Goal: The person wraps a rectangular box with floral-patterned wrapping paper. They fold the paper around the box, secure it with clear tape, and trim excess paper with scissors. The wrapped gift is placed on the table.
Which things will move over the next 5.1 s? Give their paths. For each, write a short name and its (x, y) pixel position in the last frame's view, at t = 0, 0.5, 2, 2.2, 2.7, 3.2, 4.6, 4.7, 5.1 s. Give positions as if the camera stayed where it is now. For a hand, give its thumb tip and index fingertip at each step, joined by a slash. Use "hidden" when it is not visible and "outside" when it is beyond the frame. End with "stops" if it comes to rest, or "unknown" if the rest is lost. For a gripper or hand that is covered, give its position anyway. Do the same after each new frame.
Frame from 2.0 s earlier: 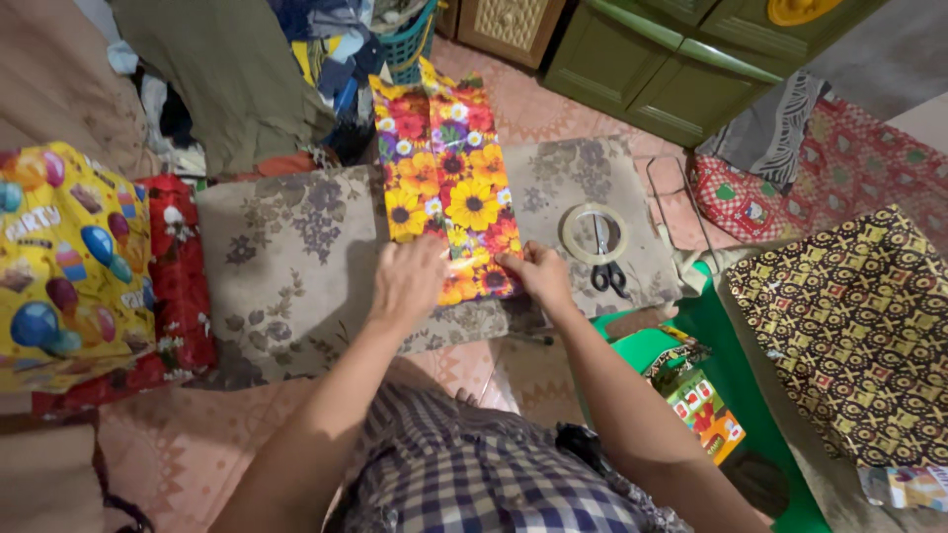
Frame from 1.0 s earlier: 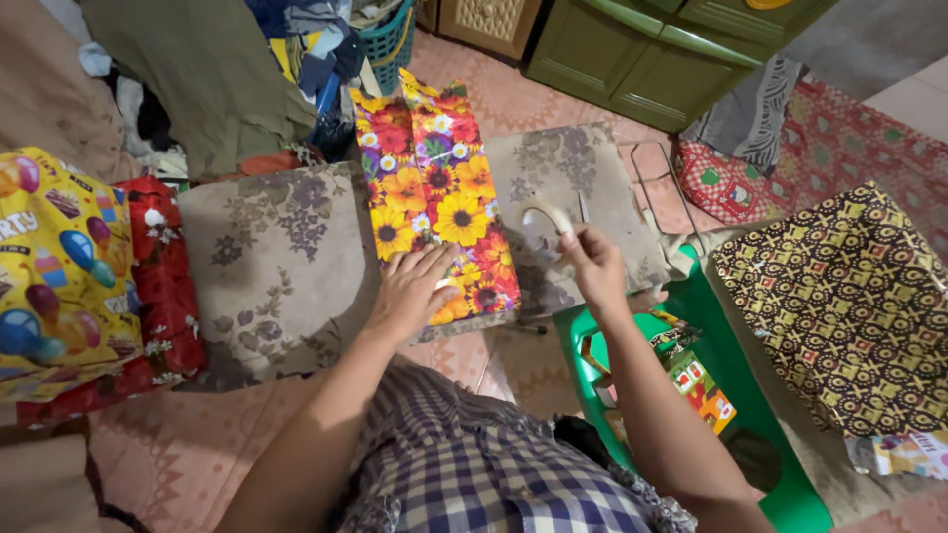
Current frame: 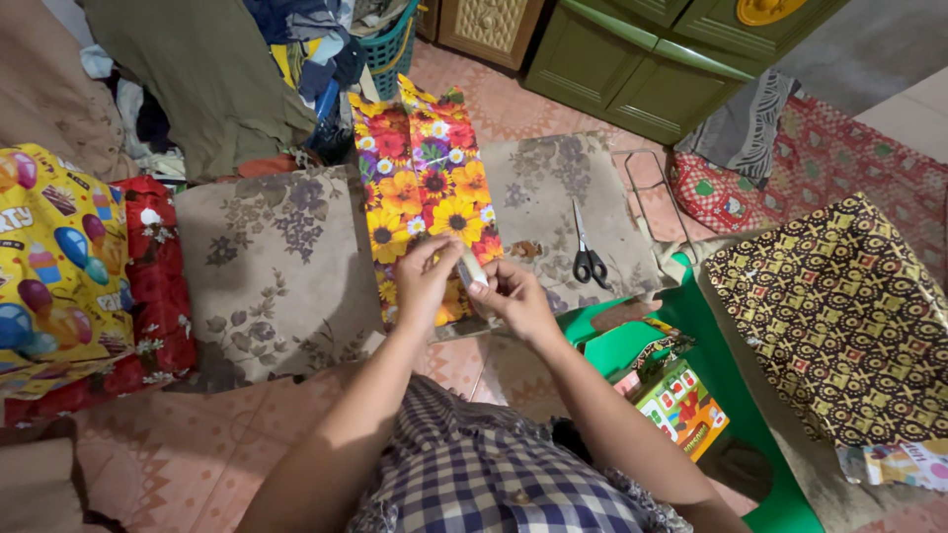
roll of clear tape: (472, 275) (474, 275) (471, 286) (472, 286) (474, 286) (472, 286) (513, 233) (522, 235) (567, 249)
black-handled scissors: (585, 250) (585, 250) (544, 253) (535, 253) (529, 248) (552, 238) hidden hidden (546, 239)
left hand: (457, 247)/(456, 241) (464, 231)/(462, 219) (480, 254)/(472, 221) (483, 257)/(477, 223) (486, 258)/(478, 214) (482, 253)/(469, 204) (458, 235)/(437, 202) (455, 239)/(436, 204) (455, 249)/(443, 220)
right hand: (474, 286)/(475, 284) (472, 270)/(474, 270) (564, 287)/(541, 247) (559, 270)/(530, 246) (559, 265)/(533, 242) (567, 260)/(566, 241) (502, 265)/(514, 256) (511, 262)/(521, 253) (546, 261)/(556, 251)

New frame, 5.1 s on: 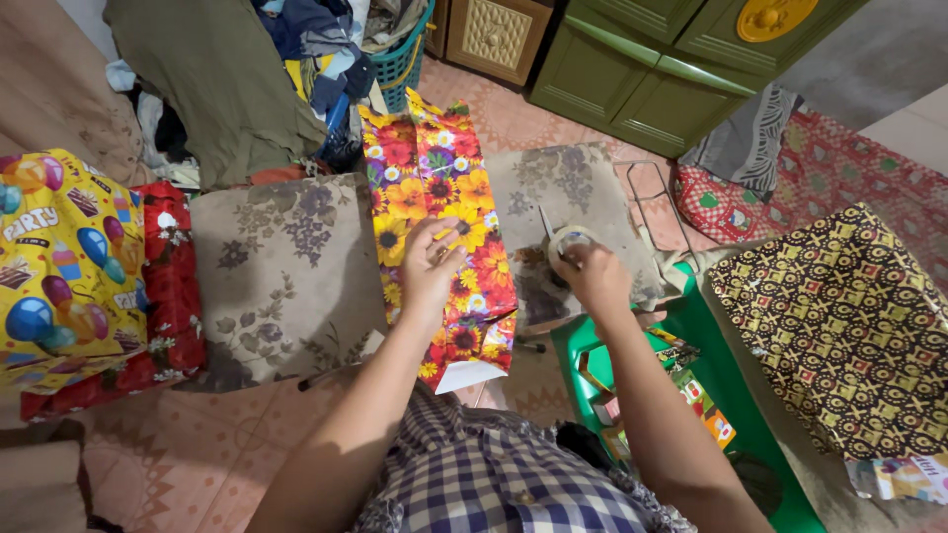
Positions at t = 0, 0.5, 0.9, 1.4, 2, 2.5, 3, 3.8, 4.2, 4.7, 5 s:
left hand: (462, 252)/(451, 224) (470, 261)/(465, 232) (466, 266)/(465, 244) (459, 271)/(467, 244) (413, 321)/(419, 308) (404, 353)/(412, 336) (417, 316)/(405, 315) (411, 299)/(401, 300) (477, 338)/(473, 289) (493, 330)/(485, 280) (492, 330)/(486, 282)
right hand: (552, 265)/(562, 255) (494, 240)/(487, 242) (481, 248)/(475, 250) (492, 249)/(493, 256) (514, 312)/(502, 287) (501, 334)/(496, 314) (490, 306)/(513, 267) (478, 284)/(500, 245) (481, 286)/(502, 245) (491, 264)/(496, 265) (486, 265)/(483, 264)

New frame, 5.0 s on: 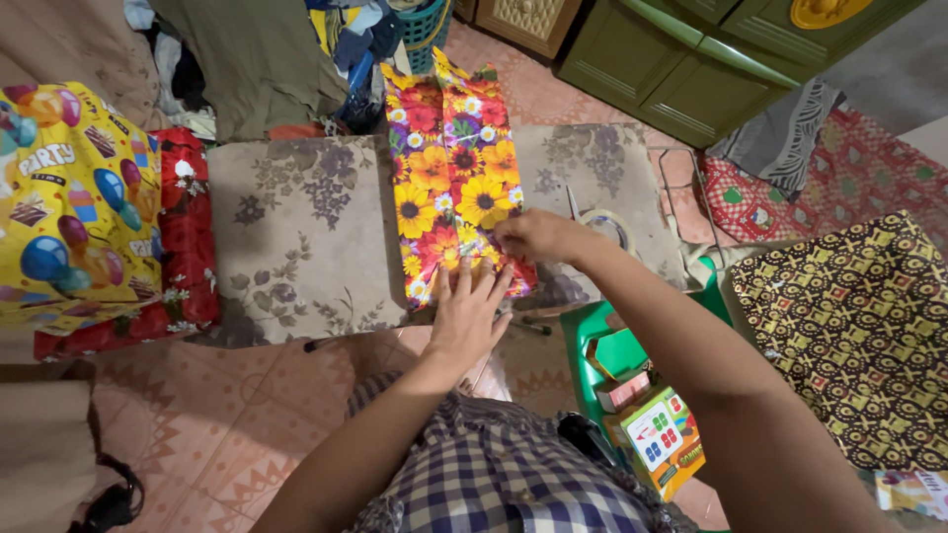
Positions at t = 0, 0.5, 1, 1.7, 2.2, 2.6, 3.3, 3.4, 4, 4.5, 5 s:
roll of clear tape: (601, 235) (601, 235) (601, 235) (607, 242) (586, 228) (510, 250) (491, 253) (492, 253) (500, 271) stops
black-handled scissors: (573, 207) (573, 207) (573, 207) (573, 207) (573, 207) (573, 207) (573, 207) (573, 207) (588, 247) (600, 252) (592, 249)
left hand: (509, 315)/(506, 266) (509, 315)/(506, 266) (504, 315)/(505, 266) (499, 308)/(498, 272) (510, 265)/(499, 229) (501, 221)/(496, 213) (482, 216)/(478, 213) (480, 205)/(481, 212) (502, 244)/(492, 223) (509, 240)/(510, 213) (511, 239)/(512, 213)
right hand: (506, 248)/(503, 247) (500, 256)/(508, 247) (504, 259)/(512, 243) (556, 226)/(570, 210) (579, 256)/(588, 244) (516, 265)/(514, 253) (500, 272)/(496, 262) (498, 273)/(493, 263) (581, 266)/(596, 249) (601, 270)/(579, 237) (604, 258)/(574, 231)

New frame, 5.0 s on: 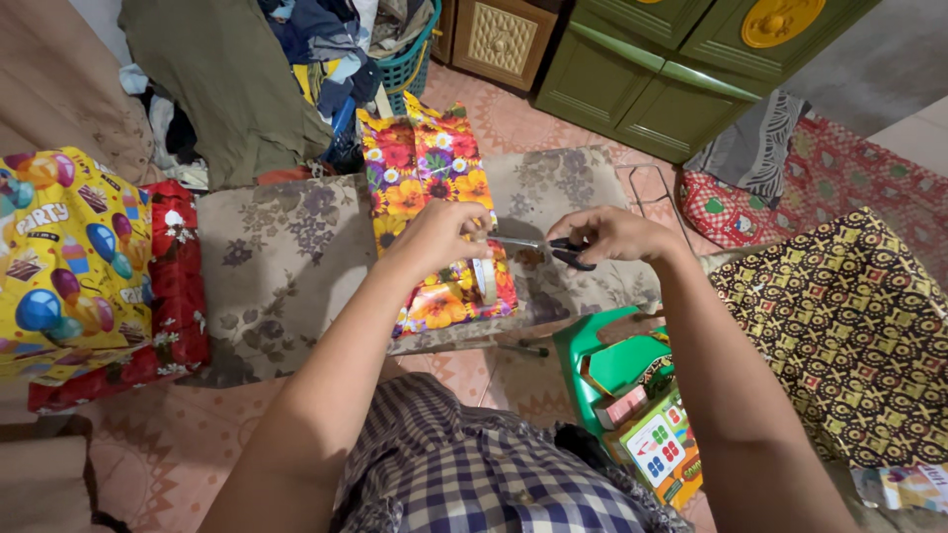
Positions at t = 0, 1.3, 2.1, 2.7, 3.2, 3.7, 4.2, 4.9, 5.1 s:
roll of clear tape: (483, 281) (477, 274) (515, 236) (557, 242) stops
black-handled scissors: (545, 247) (536, 254) (516, 251) stops
left hand: (487, 254)/(487, 230) (474, 234)/(478, 192) (472, 218)/(447, 183) (445, 261)/(442, 233) (443, 273)/(445, 236) (426, 276)/(428, 241) (411, 302)/(379, 258) (415, 296)/(383, 256) (417, 301)/(389, 261)
right hand: (578, 267)/(548, 244) (562, 262)/(559, 260) (508, 258)/(517, 248) (497, 251)/(498, 235) (453, 238)/(451, 239) (451, 240)/(452, 247) (436, 275)/(442, 271) (414, 283)/(417, 263) (419, 287)/(420, 267)

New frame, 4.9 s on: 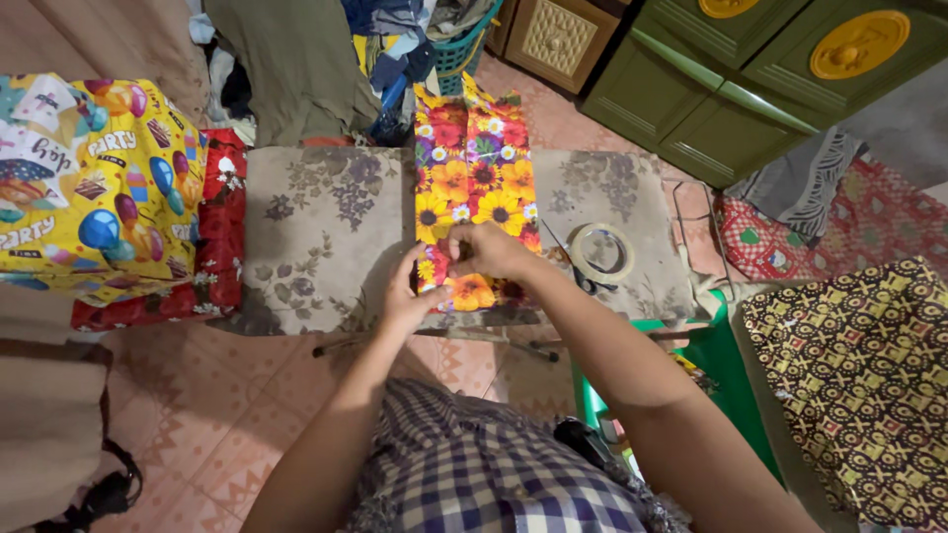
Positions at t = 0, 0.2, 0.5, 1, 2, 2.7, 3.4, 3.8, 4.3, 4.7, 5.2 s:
box in floral wrapping paper: (476, 201) (476, 201) (476, 201) (476, 201) (464, 189) (421, 185) (431, 208) (484, 209) (470, 212) stops
left hand: (450, 289)/(424, 246) (452, 295)/(432, 252) (460, 306)/(460, 283) (466, 311)/(464, 287) (411, 232)/(388, 185) (401, 264)/(404, 238) (416, 237)/(373, 211) (463, 261)/(450, 216) (468, 315)/(479, 270) (482, 338)/(483, 293) (501, 324)/(506, 281)
right hand: (452, 277)/(458, 258) (457, 281)/(461, 261) (467, 283)/(462, 264) (467, 264)/(474, 255) (469, 309)/(472, 292) (464, 208)/(461, 175) (476, 232)/(507, 209) (510, 249)/(519, 206) (497, 315)/(488, 274) (520, 336)/(544, 281) (538, 325)/(548, 283)

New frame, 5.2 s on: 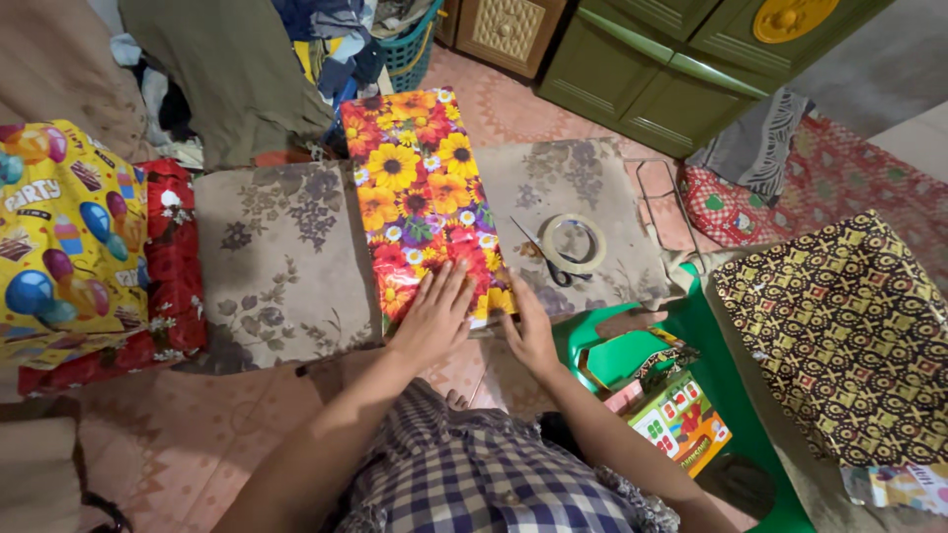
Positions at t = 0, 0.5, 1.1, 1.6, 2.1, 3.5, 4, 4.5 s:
left hand: (471, 319)/(471, 275) (459, 321)/(464, 291) (468, 327)/(464, 287) (450, 319)/(441, 285) (388, 294)/(383, 300) (412, 279)/(401, 282) (417, 278)/(410, 287) (425, 349)/(418, 305)
right hand: (509, 315)/(513, 272) (501, 316)/(512, 270) (483, 313)/(471, 298) (471, 307)/(467, 284) (460, 310)/(421, 282) (442, 321)/(417, 289) (449, 336)/(436, 317) (505, 319)/(483, 294)

